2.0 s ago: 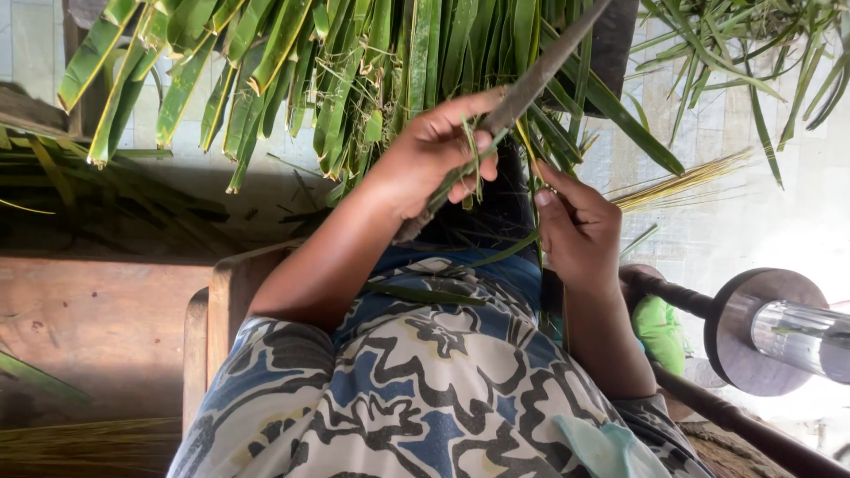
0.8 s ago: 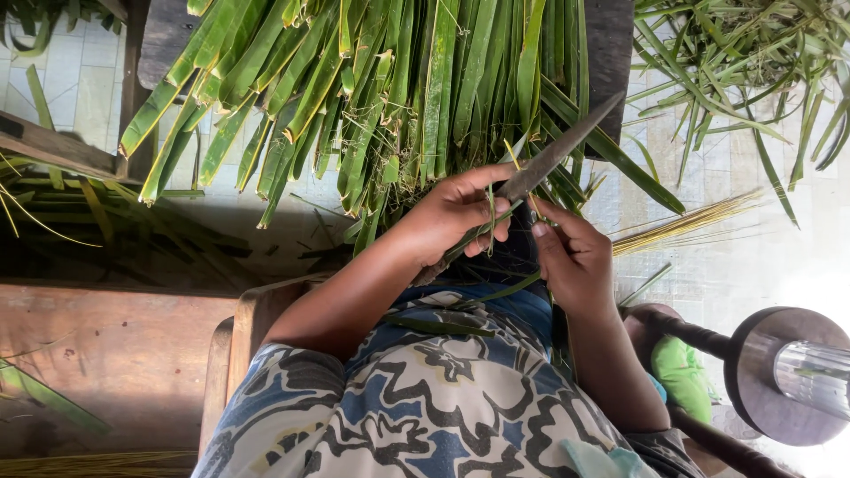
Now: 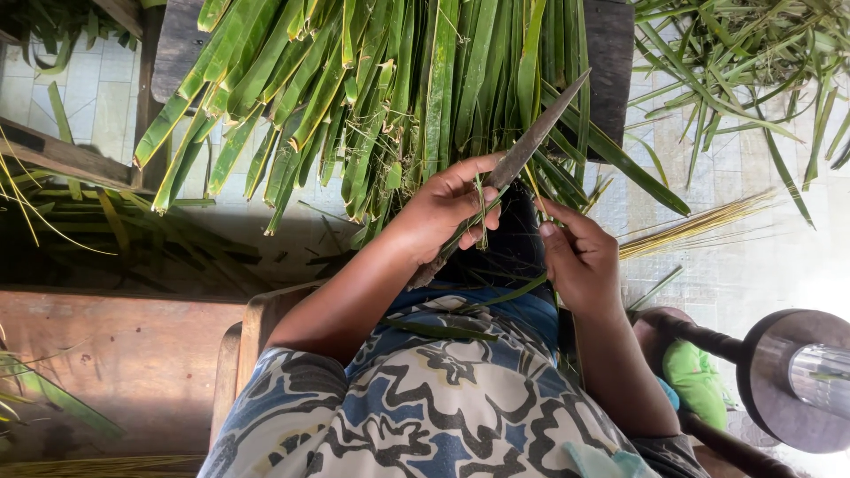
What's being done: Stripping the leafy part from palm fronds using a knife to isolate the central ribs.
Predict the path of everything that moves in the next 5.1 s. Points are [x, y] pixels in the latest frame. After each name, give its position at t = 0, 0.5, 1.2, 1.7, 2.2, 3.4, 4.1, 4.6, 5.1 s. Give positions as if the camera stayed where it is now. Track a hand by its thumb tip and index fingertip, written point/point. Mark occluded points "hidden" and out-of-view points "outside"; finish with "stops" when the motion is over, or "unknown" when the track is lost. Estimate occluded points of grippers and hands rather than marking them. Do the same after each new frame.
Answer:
long knife: [502, 177] [530, 204] [508, 147] [336, 117] [347, 127] [534, 201] [531, 205] [504, 182] [474, 156]
thin yellow palm leaf rib: [537, 194] [529, 199] [528, 204] [476, 170] [531, 157] [515, 146] [509, 139] [492, 130] [496, 147]
left hand: [494, 190]/[507, 160] [513, 223]/[535, 184] [512, 197]/[525, 179] [361, 154]/[371, 148] [371, 154]/[377, 158] [516, 222]/[535, 175] [514, 228]/[534, 180] [490, 203]/[506, 156] [464, 176]/[473, 125]
right hand: [547, 228]/[538, 202] [538, 236]/[538, 213] [560, 225]/[541, 205] [604, 196]/[590, 188] [741, 189]/[729, 170] [557, 201]/[549, 197] [552, 206]/[549, 200] [556, 206]/[550, 199] [560, 226]/[555, 219]

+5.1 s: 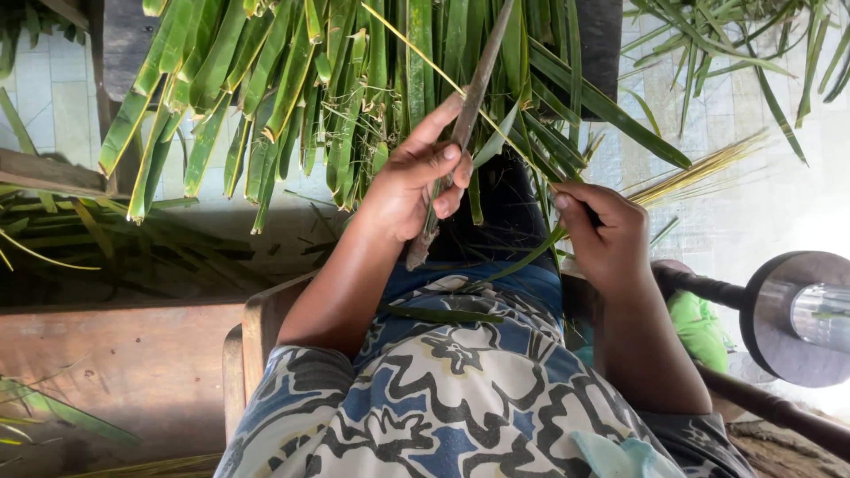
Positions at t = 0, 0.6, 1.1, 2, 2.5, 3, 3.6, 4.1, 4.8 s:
long knife: [464, 129] [521, 179] [466, 135] [504, 167] [514, 180] [475, 150] [457, 138] [371, 115] [398, 122]
thin yellow palm leaf rib: [486, 117] [490, 112] [479, 123] [483, 117] [488, 118] [497, 129] [480, 130] [494, 126] [487, 137]
left hand: [454, 152]/[459, 95] [505, 207]/[522, 148] [455, 167]/[465, 108] [489, 187]/[505, 138] [501, 204]/[514, 154] [472, 174]/[467, 123] [455, 160]/[454, 106] [377, 118]/[370, 75] [402, 135]/[386, 76]
right hand: [560, 195]/[554, 188] [544, 170]/[535, 173] [541, 189]/[535, 175] [547, 179]/[538, 171] [542, 181]/[538, 172] [544, 181]/[537, 173] [542, 197]/[540, 181] [569, 200]/[567, 188] [562, 196]/[557, 184]

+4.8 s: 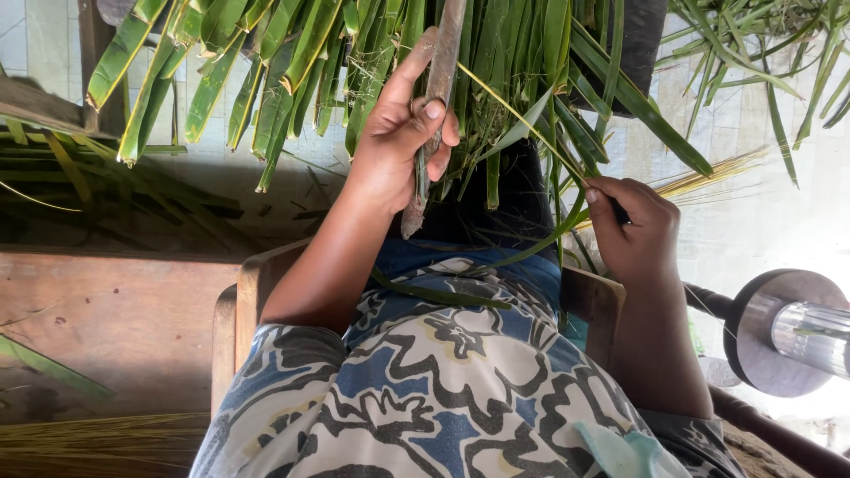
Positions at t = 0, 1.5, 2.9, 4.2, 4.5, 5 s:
long knife: [438, 93] [526, 160] [459, 109] [470, 121] [484, 126] [505, 148]
thin yellow palm leaf rib: [523, 121] [523, 128] [514, 138] [528, 128] [529, 131] [533, 143]
left hand: [443, 107]/[431, 40] [502, 188]/[518, 115] [456, 130]/[458, 73] [464, 142]/[466, 84] [475, 152]/[482, 90] [492, 170]/[504, 111]
right hand: [593, 193]/[589, 179] [570, 185]/[559, 183] [563, 197]/[563, 180] [579, 181]/[584, 169] [578, 182]/[583, 172] [579, 171]/[579, 167]

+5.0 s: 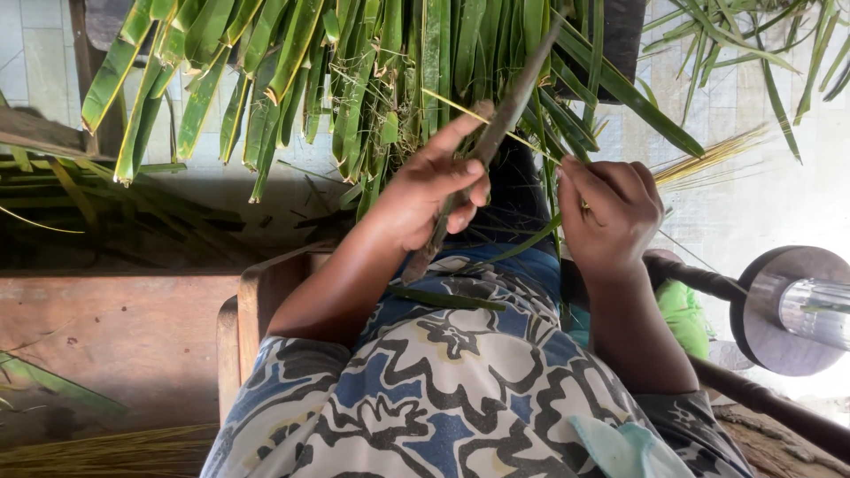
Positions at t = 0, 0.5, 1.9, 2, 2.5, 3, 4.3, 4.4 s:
long knife: [487, 143] [446, 114] [515, 162] [529, 165] [469, 124] [517, 156] [467, 128] [497, 147]
thin yellow palm leaf rib: [515, 137] [513, 135] [507, 107] [508, 106] [504, 114] [495, 106] [506, 126] [493, 114]
left hand: [475, 166]/[484, 107] [435, 133]/[437, 90] [497, 187]/[514, 129] [508, 193]/[525, 138] [461, 153]/[471, 88] [498, 184]/[516, 125] [459, 143]/[470, 93] [485, 167]/[497, 118]
right hand: [563, 161]/[562, 157] [568, 169]/[566, 166] [555, 155]/[550, 152] [558, 153]/[551, 150] [556, 165]/[557, 152] [546, 162]/[544, 146] [557, 182]/[551, 178] [554, 175]/[544, 173]

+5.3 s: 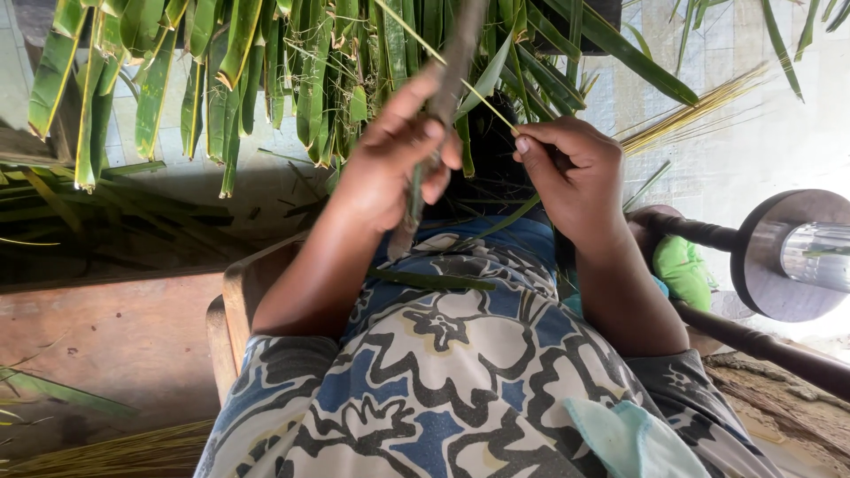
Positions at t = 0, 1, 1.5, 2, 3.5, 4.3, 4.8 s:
long knife: [445, 104] [507, 136] [425, 89] [469, 103] [469, 101] [487, 110] [455, 101]
thin yellow palm leaf rib: [478, 96] [474, 78] [462, 81] [462, 61] [460, 60] [476, 69] [485, 77]
left hand: [436, 130]/[446, 70] [486, 167]/[503, 107] [419, 123]/[412, 53] [460, 131]/[473, 69] [463, 123]/[470, 67] [476, 138]/[487, 81] [453, 116]/[456, 70]
right hand: [520, 139]/[514, 131] [528, 138]/[525, 135] [535, 140]/[529, 137] [537, 130]/[534, 122] [540, 135]/[539, 127] [538, 134]/[534, 137] [549, 130]/[537, 137]

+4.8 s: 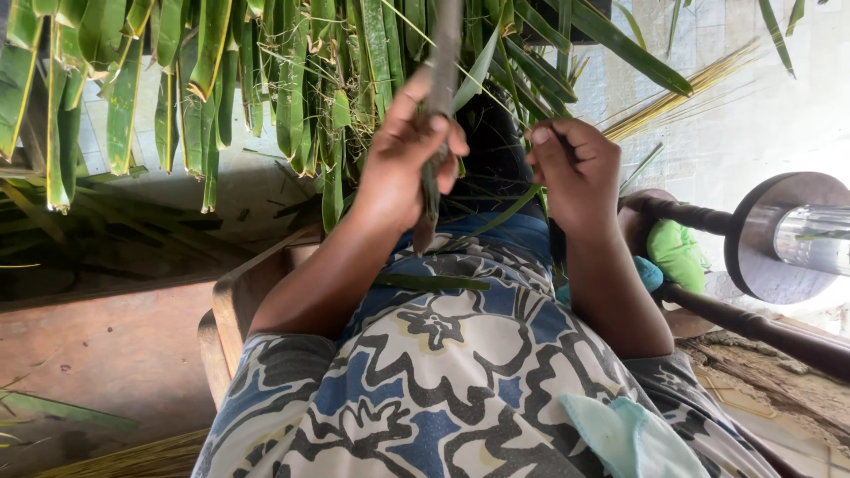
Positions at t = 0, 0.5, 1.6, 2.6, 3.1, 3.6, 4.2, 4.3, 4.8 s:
long knife: [441, 104] [503, 141] [452, 102] [404, 91] [438, 99] [429, 93] [465, 111] [463, 109] [393, 92]
thin yellow palm leaf rib: [471, 77] [459, 71] [395, 66] [448, 77] [419, 62] [451, 86] [432, 69] [430, 68] [449, 86]
left hand: [439, 120]/[441, 71] [489, 162]/[507, 111] [449, 129]/[450, 86] [401, 111]/[397, 52] [433, 124]/[435, 69] [420, 118]/[419, 65] [451, 142]/[455, 86] [447, 139]/[452, 80] [393, 119]/[392, 60]
right hand: [539, 131]/[527, 138] [543, 144]/[536, 148] [537, 130]/[557, 82] [547, 134]/[543, 126] [518, 142]/[539, 95] [512, 127]/[502, 120] [509, 124]/[501, 116] [509, 129]/[503, 122] [531, 141]/[527, 134]

